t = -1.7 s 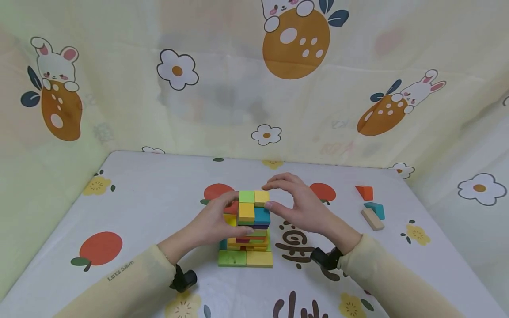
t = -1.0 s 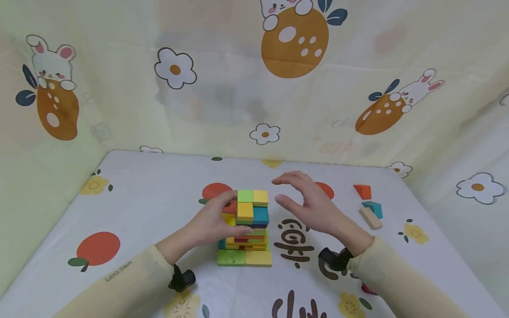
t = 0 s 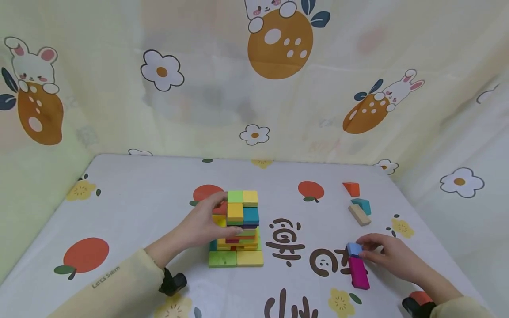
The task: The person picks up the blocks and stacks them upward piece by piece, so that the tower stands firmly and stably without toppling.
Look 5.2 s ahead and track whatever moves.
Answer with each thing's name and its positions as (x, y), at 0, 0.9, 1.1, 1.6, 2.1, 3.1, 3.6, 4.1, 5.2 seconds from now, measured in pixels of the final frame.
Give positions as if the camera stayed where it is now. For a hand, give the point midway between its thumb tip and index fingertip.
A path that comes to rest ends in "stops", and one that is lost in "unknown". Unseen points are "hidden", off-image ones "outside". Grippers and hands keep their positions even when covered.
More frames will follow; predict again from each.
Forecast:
light blue square block: (354, 250) (295, 215) (267, 214) (256, 212) (251, 212) stops
right hand: (362, 246) (308, 218) (283, 216) (268, 213) (266, 212) (260, 203) (257, 205) (283, 193) (366, 222)

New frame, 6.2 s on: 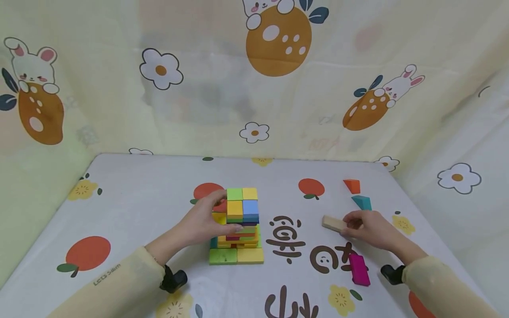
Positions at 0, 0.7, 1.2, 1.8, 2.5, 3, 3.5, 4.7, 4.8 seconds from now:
plain wooden rectangular block: (334, 224) (301, 224) hidden hidden hidden (300, 227) (300, 227) hidden hidden
left hand: (247, 210) (248, 210) (248, 210) (239, 201) (240, 200) (234, 203) (239, 208) (239, 200) (238, 199)
right hand: (346, 226) (316, 226) (287, 210) (262, 201) (264, 202) (270, 207) (265, 213) (263, 195) (261, 197)

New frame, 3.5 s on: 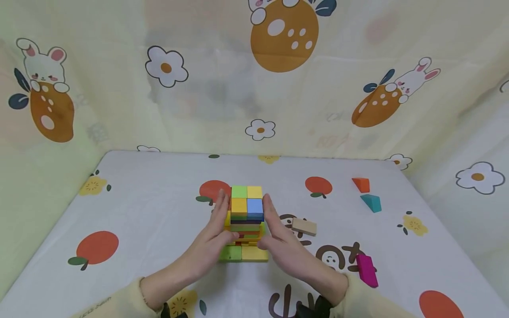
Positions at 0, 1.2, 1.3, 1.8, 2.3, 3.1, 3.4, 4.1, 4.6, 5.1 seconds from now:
plain wooden rectangular block: (304, 227) hidden hidden hidden hidden hidden hidden (305, 226) (300, 195) (248, 185)
right hand: (269, 212) (267, 194) (266, 196) (263, 199) (264, 200) (273, 199) (283, 198) (316, 228) (312, 200) (268, 186)

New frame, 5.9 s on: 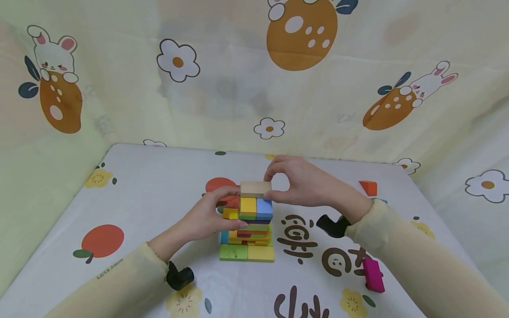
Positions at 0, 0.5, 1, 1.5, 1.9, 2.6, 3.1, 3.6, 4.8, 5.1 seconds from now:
magenta rectangular block: (374, 276) (374, 276) (374, 276) (375, 281) (368, 285) (352, 270) (297, 212) (261, 204) (257, 201) (257, 201)
right hand: (275, 192) (285, 177) (357, 227) (376, 265) (367, 273) (365, 268) (316, 217) (283, 207) (277, 195) (274, 195)

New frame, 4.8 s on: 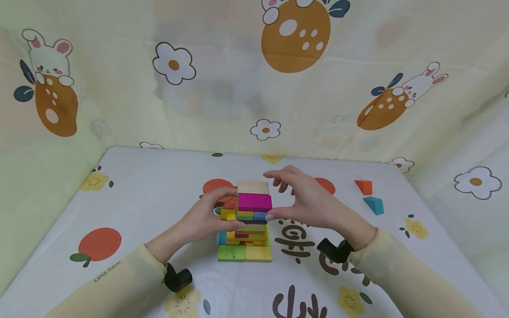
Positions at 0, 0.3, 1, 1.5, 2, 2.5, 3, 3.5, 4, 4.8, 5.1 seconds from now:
teal triangular block: (375, 205) (375, 205) (375, 205) (375, 205) (375, 205) (375, 205) (375, 205) (374, 203) (358, 207) (286, 170) (259, 175)
left hand: (252, 207) (253, 207) (253, 207) (253, 207) (250, 203) (260, 193) stops
right hand: (274, 195) (271, 195) (267, 198) (274, 192) (324, 184) (332, 189) (361, 179) (382, 201) (369, 209) (300, 173) (275, 178)

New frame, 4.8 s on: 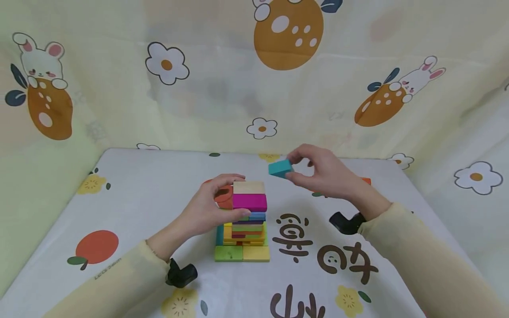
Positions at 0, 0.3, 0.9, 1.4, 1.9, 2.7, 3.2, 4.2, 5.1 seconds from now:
teal triangular block: (281, 169) (253, 175) (247, 183) stops
orange triangular block: (367, 180) (367, 180) (367, 180) (367, 180) (367, 180) (362, 184) (358, 182) (340, 209) (282, 197)
right hand: (296, 171) (269, 177) (260, 183) (259, 184) (267, 172) (373, 179) (366, 185) (352, 211) (300, 200)

